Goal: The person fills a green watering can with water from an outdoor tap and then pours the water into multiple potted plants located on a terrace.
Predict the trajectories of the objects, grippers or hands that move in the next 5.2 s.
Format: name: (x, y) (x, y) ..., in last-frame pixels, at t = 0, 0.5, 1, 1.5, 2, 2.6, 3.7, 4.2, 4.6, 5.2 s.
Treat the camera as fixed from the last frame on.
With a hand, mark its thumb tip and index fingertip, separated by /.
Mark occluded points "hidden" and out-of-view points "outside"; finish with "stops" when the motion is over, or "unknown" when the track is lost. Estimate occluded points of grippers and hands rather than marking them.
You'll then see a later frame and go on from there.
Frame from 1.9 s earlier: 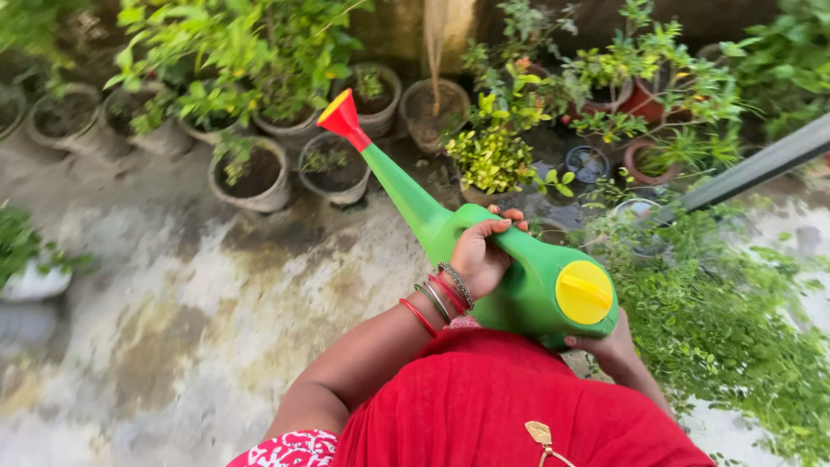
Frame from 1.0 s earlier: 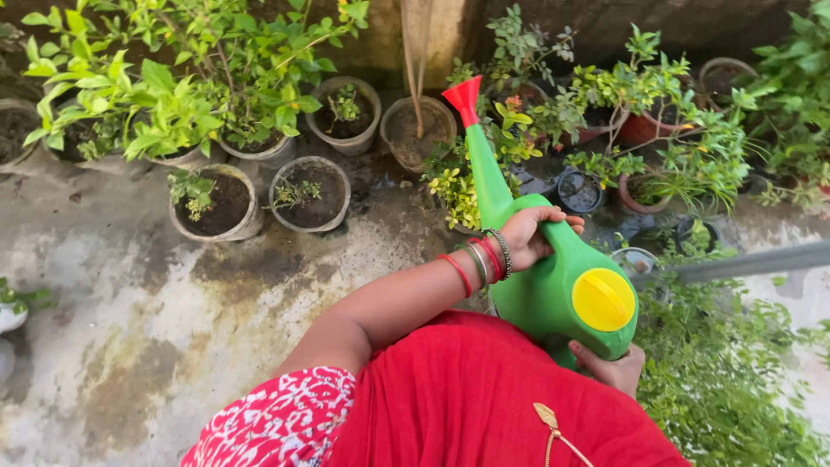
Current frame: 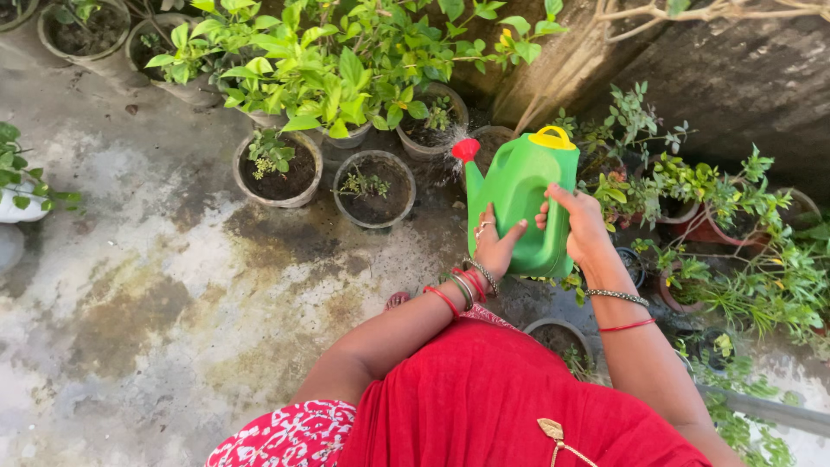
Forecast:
green watering can: (525, 205) (515, 188) (510, 192) (504, 193) (503, 190) (496, 189) (476, 289) (466, 350) (452, 378) (421, 364)
left hand: (524, 224)/(487, 203) (512, 230)/(485, 200) (504, 234)/(477, 206) (495, 226)/(475, 202) (487, 218)/(473, 194) (483, 214)/(470, 190) (459, 239)/(459, 251) (448, 292)/(459, 303) (439, 315)/(450, 327) (409, 301)/(423, 318)
right hand: (554, 186)/(549, 194) (541, 161)/(536, 175) (530, 169)/(529, 183) (520, 169)/(518, 183) (515, 164)/(513, 177) (511, 166)/(509, 178) (493, 322)/(501, 330) (473, 397)/(479, 394) (457, 426)/(462, 422) (425, 411)/(433, 407)

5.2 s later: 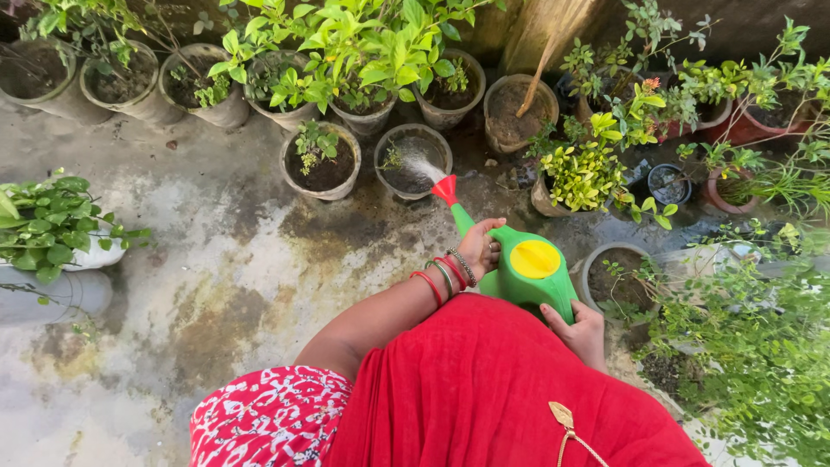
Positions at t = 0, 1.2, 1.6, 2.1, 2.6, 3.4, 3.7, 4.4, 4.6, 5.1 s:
green watering can: (528, 272) (507, 269) (505, 268) (500, 254) (564, 228) (648, 161) (644, 160) (669, 235) (662, 250) (640, 268)
left hand: (501, 220)/(515, 237) (487, 216)/(501, 236) (486, 215)/(497, 233) (487, 202)/(493, 217) (549, 206)/(553, 206) (606, 182)/(601, 179) (610, 177)/(605, 176) (622, 193)/(626, 199) (625, 206)/(631, 214) (605, 230)/(613, 239)
right hand: (546, 307)/(550, 306) (521, 304)/(527, 304) (511, 303)/(523, 300) (503, 282)/(518, 291) (586, 224)/(588, 236) (671, 145)/(671, 158) (665, 143)/(667, 155) (694, 223)/(697, 240) (693, 240)/(687, 258) (668, 257)/(663, 273)

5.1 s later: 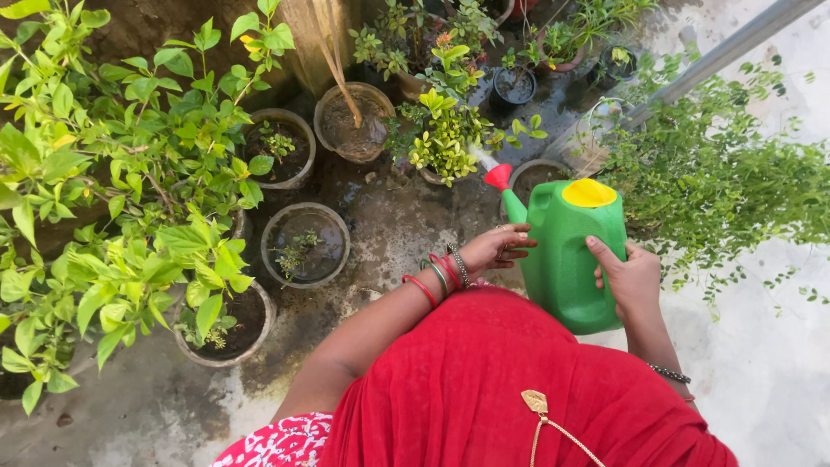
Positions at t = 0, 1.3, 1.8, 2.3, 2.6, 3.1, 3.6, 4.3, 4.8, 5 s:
green watering can: (573, 254) (627, 332) (637, 345) (645, 351) (648, 350) (646, 348) (643, 334) (608, 254) (583, 254) (547, 269)
left hand: (521, 235)/(530, 227) (582, 295)/(584, 286) (600, 311)/(601, 303) (608, 317)/(611, 308) (611, 319)/(613, 309) (608, 317)/(609, 306) (605, 307)/(604, 295) (567, 280)/(557, 254) (551, 271)/(538, 243) (510, 280)/(500, 255)
right hand: (590, 242)/(594, 253) (659, 329)/(651, 340) (671, 346)/(661, 356) (678, 351)/(670, 362) (679, 351)/(669, 361) (678, 348)/(669, 358) (672, 337)/(665, 348) (626, 247)/(626, 253) (595, 253)/(598, 259) (555, 276)/(562, 279)

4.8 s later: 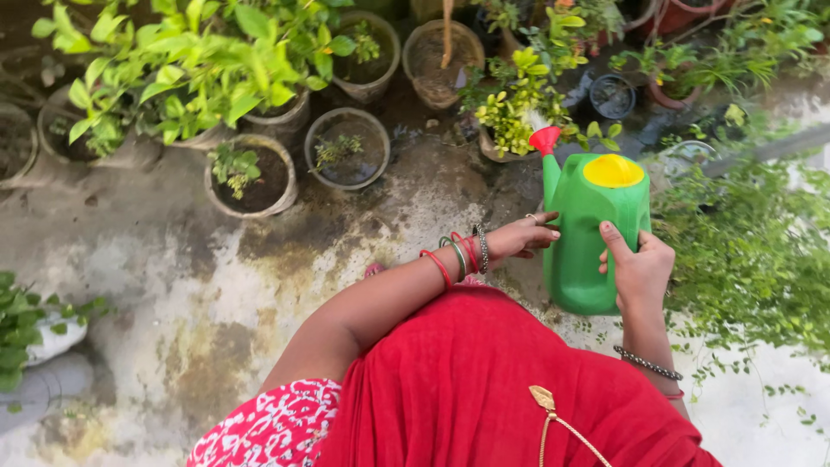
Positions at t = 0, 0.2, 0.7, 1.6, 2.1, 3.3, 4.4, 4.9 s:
green watering can: (594, 231) (552, 227) (380, 218) (326, 206) (298, 207) (261, 233) (265, 227) (276, 226)
left hand: (556, 235)/(556, 215) (513, 225)/(515, 209) (358, 229)/(358, 215) (301, 225)/(301, 199) (275, 233)/(280, 205) (227, 236)/(252, 217) (237, 238)/(251, 213) (248, 243)/(261, 216)
right hand: (605, 225)/(606, 235) (556, 226)/(562, 236) (379, 224)/(397, 224) (310, 214)/(337, 205) (283, 218)/(312, 208) (253, 244)/(279, 238) (255, 242)/(280, 231) (270, 240)/(292, 228)

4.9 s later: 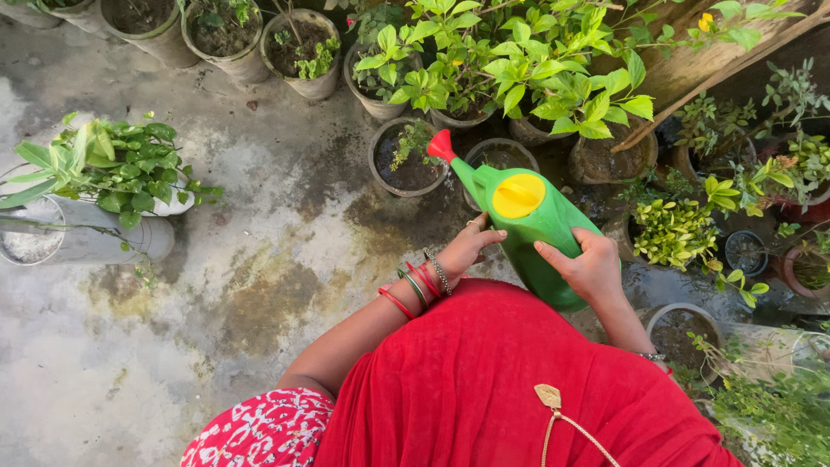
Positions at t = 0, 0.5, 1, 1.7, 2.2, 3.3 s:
green watering can: (534, 233) (534, 228) (582, 255) (564, 273) (568, 296) outside
left hand: (502, 235)/(497, 212) (512, 237)/(506, 205) (538, 267)/(547, 237) (554, 280)/(562, 241) (569, 308)/(577, 270) outside
right hand: (541, 246)/(557, 244) (565, 244)/(568, 247) (598, 265)/(602, 277) (594, 307)/(586, 313) (595, 356)/(585, 344) outside

